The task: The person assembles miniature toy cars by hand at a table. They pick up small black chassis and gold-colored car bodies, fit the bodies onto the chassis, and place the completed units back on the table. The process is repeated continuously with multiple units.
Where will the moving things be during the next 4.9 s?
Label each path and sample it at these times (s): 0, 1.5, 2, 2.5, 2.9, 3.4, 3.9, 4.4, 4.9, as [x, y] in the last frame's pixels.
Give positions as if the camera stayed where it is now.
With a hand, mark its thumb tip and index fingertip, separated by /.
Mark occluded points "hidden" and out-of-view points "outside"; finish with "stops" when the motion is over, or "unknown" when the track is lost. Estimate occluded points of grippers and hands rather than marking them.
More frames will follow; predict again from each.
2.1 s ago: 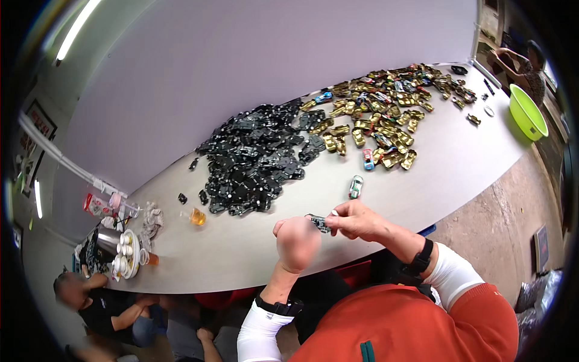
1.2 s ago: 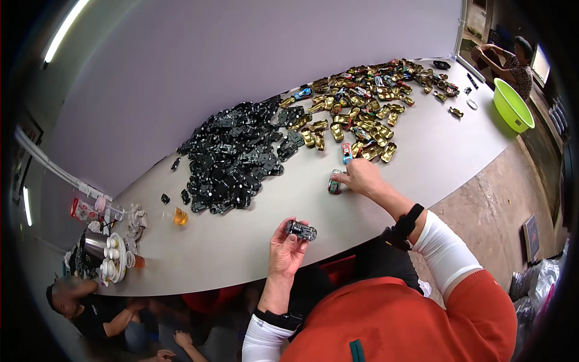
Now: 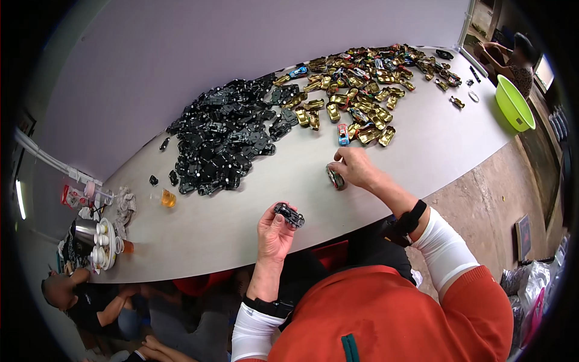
black toy car chassis: [289, 215] [298, 215] [302, 224] [300, 218] [290, 213] [296, 217] [295, 211] [296, 214] [305, 228]
green and white toy car body: [336, 177] [306, 211] [304, 224] [300, 216] [295, 212] [301, 217] [300, 213] [297, 212] [308, 227]
small screwdriver: hidden hidden hidden [328, 203] [322, 210] [315, 218] [316, 212] [322, 214] hidden
left hand: [281, 215]/[283, 204] [302, 224]/[294, 204] [306, 231]/[299, 212] [297, 212]/[295, 207] [282, 208]/[283, 207] [291, 209]/[287, 208] [295, 205]/[285, 205] [298, 209]/[300, 202] [305, 229]/[312, 223]
right hand: [336, 168]/[340, 161] [313, 224]/[308, 202] [316, 237]/[301, 223] [311, 212]/[315, 199] [316, 209]/[314, 219] [313, 217]/[313, 220] [317, 215]/[314, 218] [322, 215]/[317, 212] [321, 227]/[317, 227]

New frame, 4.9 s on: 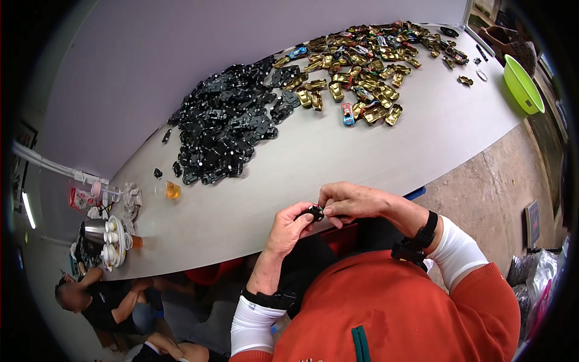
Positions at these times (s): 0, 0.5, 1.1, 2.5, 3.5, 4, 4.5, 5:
red and blue toy car body: [347, 114] [347, 114] [347, 114] [297, 173] [301, 178] [301, 186] [300, 192] [295, 203]
black toy car chassis: hidden hidden hidden [289, 184] [281, 192] [286, 195] [289, 196] [295, 204]
small screwdriver: hidden hidden hidden hidden [316, 175] [320, 183] [321, 188] hidden
left hand: [311, 214]/[318, 208] [315, 210]/[322, 207] [327, 246]/[327, 241] [286, 185]/[289, 174] [268, 193]/[272, 182] [279, 195]/[276, 183] [285, 198]/[281, 183] [300, 205]/[293, 188]
right hand: [328, 212]/[323, 212] [330, 207]/[327, 209] [344, 141]/[342, 146] [304, 180]/[300, 178] [306, 190]/[301, 180] [308, 199]/[304, 187] [308, 204]/[307, 192] [313, 208]/[287, 189]

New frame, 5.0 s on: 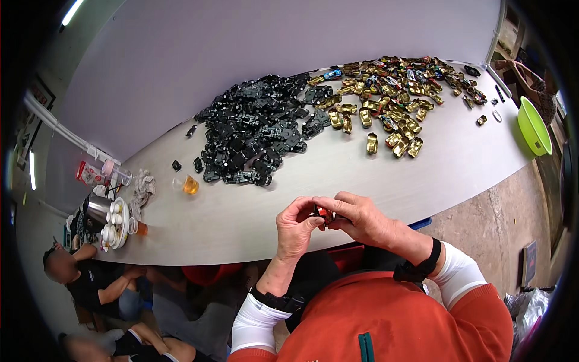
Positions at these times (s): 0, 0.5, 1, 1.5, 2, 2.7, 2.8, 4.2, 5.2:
red and blue toy car body: [323, 214] [324, 214] [330, 209] [319, 214] [314, 209] [321, 210] [321, 209] [330, 222] [341, 248]
black toy car chassis: [319, 216] [322, 218] [330, 214] [317, 217] [310, 210] [317, 211] [318, 210] [327, 223] [337, 249]
small screwdriver: hidden hidden hidden [340, 212] [339, 211] [334, 214] [334, 213] [340, 219] [370, 192]
left hand: [323, 218]/[319, 202] [328, 220]/[322, 207] [335, 216]/[324, 203] [316, 208]/[309, 207] [307, 205]/[308, 205] [314, 205]/[315, 206] [315, 205]/[315, 205] [331, 223]/[337, 220] [338, 252]/[343, 253]
right hand: [334, 222]/[316, 201] [336, 224]/[318, 200] [334, 227]/[325, 194] [329, 223]/[323, 210] [343, 208]/[332, 199] [337, 212]/[331, 215] [337, 211]/[331, 215] [341, 218]/[340, 221] [365, 183]/[361, 192]

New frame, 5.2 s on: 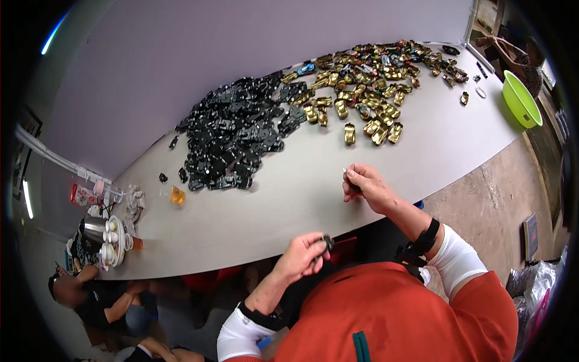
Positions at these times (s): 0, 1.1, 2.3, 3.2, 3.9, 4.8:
yellow and green toy car body: [349, 134] [334, 171] [330, 162] [322, 159] [307, 197] [297, 209]
black toy car chassis: hidden [246, 179] [297, 189] [290, 203] [286, 204] [295, 210]
left hand: [325, 247]/[331, 248] [250, 189]/[250, 178] [298, 195]/[294, 182] [281, 204]/[283, 192] [276, 205]/[280, 189] [300, 219]/[294, 199]
right hand: [345, 174]/[342, 184] [343, 170]/[344, 164] [304, 198]/[301, 189] [326, 167]/[334, 157] [311, 206]/[308, 195] [308, 222]/[302, 204]

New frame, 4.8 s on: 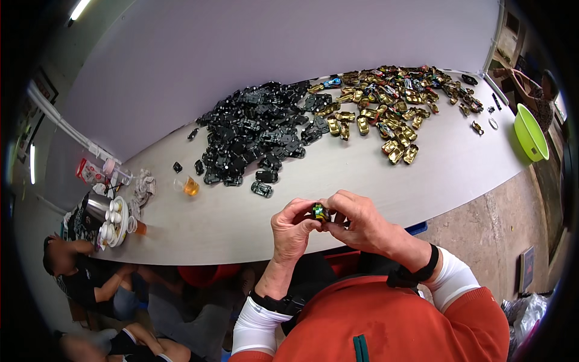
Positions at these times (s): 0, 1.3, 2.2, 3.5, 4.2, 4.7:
yellow and green toy car body: [320, 212] [327, 211] [317, 209] [328, 207] [331, 217] [331, 220]
black toy car chassis: [316, 214] [328, 216] [313, 209] [324, 207] [326, 219] [327, 222]
left hand: [319, 222]/[316, 203] [325, 220]/[325, 201] [308, 206]/[307, 202] [321, 202]/[316, 201] [328, 221]/[331, 214] [331, 223]/[335, 219]
right hand: [327, 226]/[324, 208] [336, 227]/[334, 208] [347, 206]/[349, 208] [339, 209]/[334, 209] [342, 213]/[335, 215] [339, 215]/[339, 215]

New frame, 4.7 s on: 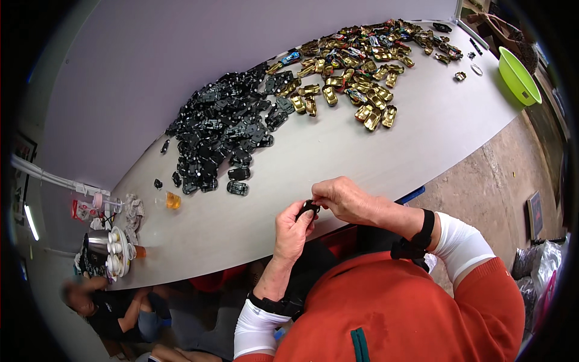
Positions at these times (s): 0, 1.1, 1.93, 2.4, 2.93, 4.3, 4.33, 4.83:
yellow and green toy car body: [310, 208] [339, 253] hidden hidden hidden hidden hidden hidden
black toy car chassis: [308, 210] [336, 255] hidden hidden hidden hidden hidden hidden
black toy car chassis: [237, 188] [237, 188] [245, 191] [254, 206] [269, 206] [272, 208] stops
white and green toy car body: hidden hidden hidden [316, 112] [321, 151] [332, 154] [333, 154] [296, 196]
left hand: [312, 211]/[316, 205] [337, 248]/[340, 250] [252, 218]/[254, 211] [255, 205]/[257, 195] [269, 208]/[274, 190] [271, 211]/[271, 196] [271, 211]/[271, 195] [277, 211]/[276, 193]
right hand: [319, 201]/[319, 200] [339, 170]/[336, 171] [255, 193]/[258, 181] [310, 126]/[313, 113] [320, 137]/[321, 135] [336, 163]/[344, 150] [336, 164]/[344, 151] [300, 202]/[296, 191]

